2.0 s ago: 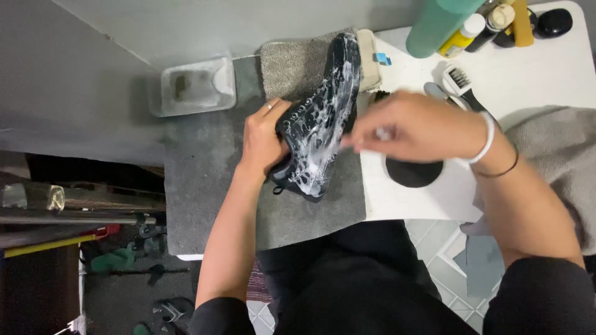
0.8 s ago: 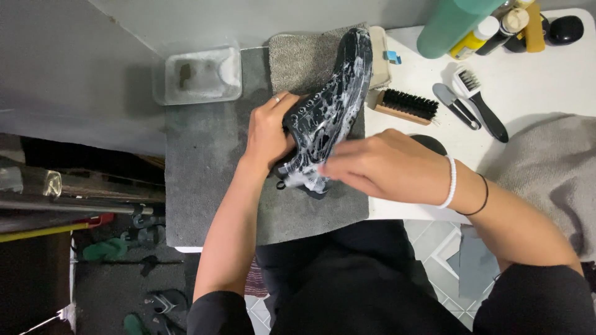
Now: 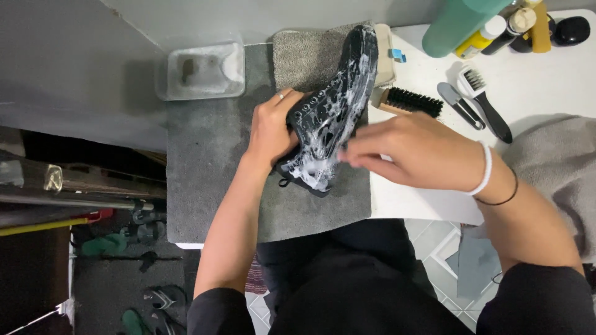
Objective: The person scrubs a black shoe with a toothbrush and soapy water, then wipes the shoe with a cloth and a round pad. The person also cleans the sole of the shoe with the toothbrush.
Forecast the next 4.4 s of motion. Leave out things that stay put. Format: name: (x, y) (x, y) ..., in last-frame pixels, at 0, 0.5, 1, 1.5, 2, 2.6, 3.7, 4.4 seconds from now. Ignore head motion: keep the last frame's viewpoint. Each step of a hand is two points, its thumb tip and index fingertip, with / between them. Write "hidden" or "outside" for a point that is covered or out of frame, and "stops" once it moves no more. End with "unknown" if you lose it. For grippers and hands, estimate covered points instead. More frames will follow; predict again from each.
clear toothbrush: (339, 157) (354, 139) (359, 125) (371, 134) (380, 110) (383, 114) (384, 104) (377, 114)
left hand: (306, 115)/(308, 100) (298, 112)/(311, 95) (301, 109)/(309, 96) (295, 115)/(310, 93) (292, 114)/(308, 96) (288, 119)/(304, 94) (285, 117)/(304, 93) (294, 113)/(308, 96)
right hand: (357, 159)/(343, 166) (366, 148)/(357, 149) (375, 132)/(369, 134) (384, 142)/(385, 144) (393, 121)/(380, 120) (402, 126)/(387, 119) (403, 114)/(389, 109) (391, 122)/(389, 124)

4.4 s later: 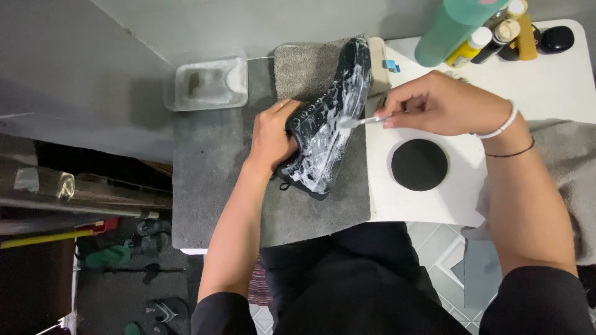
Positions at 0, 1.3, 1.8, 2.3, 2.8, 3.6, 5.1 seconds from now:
clear toothbrush: (372, 120) (368, 125) (352, 160) (343, 186) (352, 182) (345, 167) (338, 141)
left hand: (295, 121)/(307, 105) (305, 125)/(306, 109) (304, 122)/(306, 115) (305, 121)/(308, 117) (306, 126)/(306, 110) (302, 120)/(307, 112) (309, 126)/(309, 111)
right hand: (386, 127)/(384, 129) (382, 135)/(376, 139) (363, 172)/(355, 175) (353, 197)/(346, 201) (362, 193)/(356, 193) (352, 176)/(348, 182) (354, 156)/(345, 156)

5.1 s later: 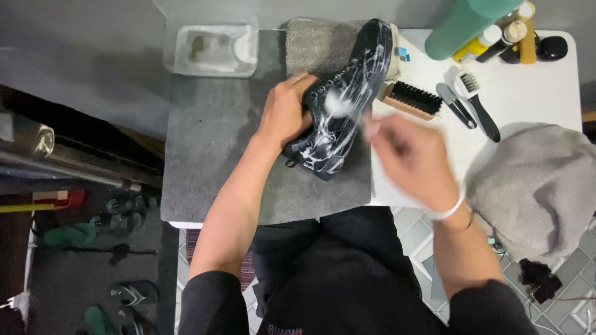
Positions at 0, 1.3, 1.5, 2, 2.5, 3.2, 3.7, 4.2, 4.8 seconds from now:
clear toothbrush: (359, 115) (281, 14) (263, 20) (278, 17) (268, 17) (240, 26) (233, 16) outside (268, 6)
right hand: (374, 132)/(364, 132) (289, 19)/(279, 14) (272, 15)/(264, 18) (292, 17)/(290, 24) (282, 16)/(260, 13) (273, 25)/(258, 30) (263, 12)/(253, 19) (257, 2)/(252, 2) (286, 6)/(269, 7)

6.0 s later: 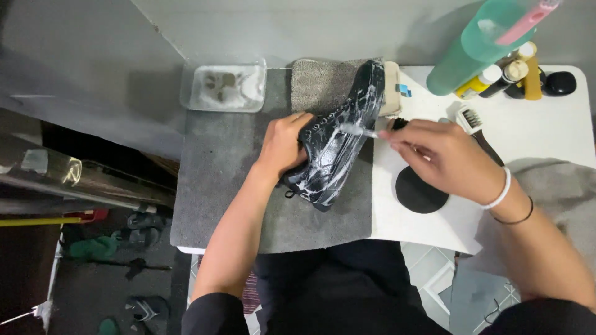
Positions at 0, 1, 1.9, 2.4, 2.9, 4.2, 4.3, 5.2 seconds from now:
clear toothbrush: (374, 134) (387, 139) (389, 135) (383, 141) (377, 139) (367, 147) (370, 137) (361, 156)
left hand: (298, 140)/(314, 117) (291, 140)/(310, 116) (299, 136)/(312, 117) (295, 139)/(311, 116) (316, 140)/(315, 121) (319, 139)/(324, 122) (319, 141)/(322, 124) (323, 138)/(324, 122)
right hand: (395, 147)/(384, 139) (405, 155)/(393, 149) (410, 150)/(409, 156) (403, 153)/(393, 155) (399, 151)/(391, 154) (383, 161)/(381, 165) (389, 147)/(382, 151) (379, 161)/(371, 166)

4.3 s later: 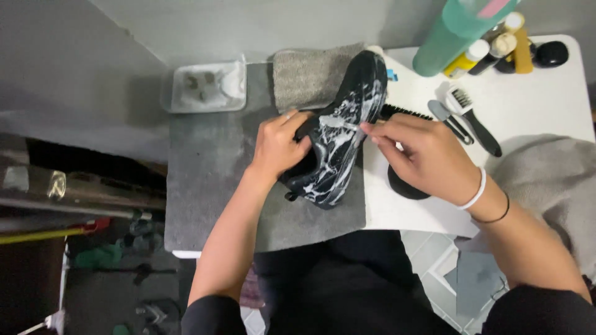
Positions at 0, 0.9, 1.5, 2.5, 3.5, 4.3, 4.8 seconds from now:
clear toothbrush: (356, 128) (347, 148) (348, 146) (357, 158) (373, 131) (382, 121) (377, 136)
left hand: (309, 135)/(310, 116) (312, 131)/(312, 115) (312, 131)/(312, 117) (309, 128)/(310, 112) (303, 128)/(308, 112) (295, 137)/(305, 112) (298, 131)/(306, 112)
right hand: (376, 136)/(369, 140) (366, 151)/(358, 157) (368, 151)/(363, 157) (379, 167)/(361, 157) (394, 141)/(393, 146) (398, 132)/(396, 128) (404, 139)/(397, 140)

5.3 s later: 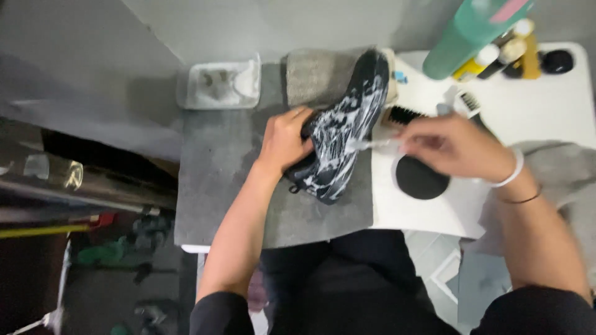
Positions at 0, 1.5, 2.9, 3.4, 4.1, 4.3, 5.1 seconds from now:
clear toothbrush: (382, 144) (373, 162) (369, 154) (369, 164) (372, 166) (373, 159) (381, 144)
left hand: (306, 137)/(313, 110) (316, 132)/(316, 118) stops
right hand: (402, 153)/(400, 154) (388, 171)/(388, 177) (390, 166)/(383, 169) (390, 169)/(383, 176) (391, 172)/(388, 179) (393, 167)/(388, 174) (401, 155)/(398, 159)

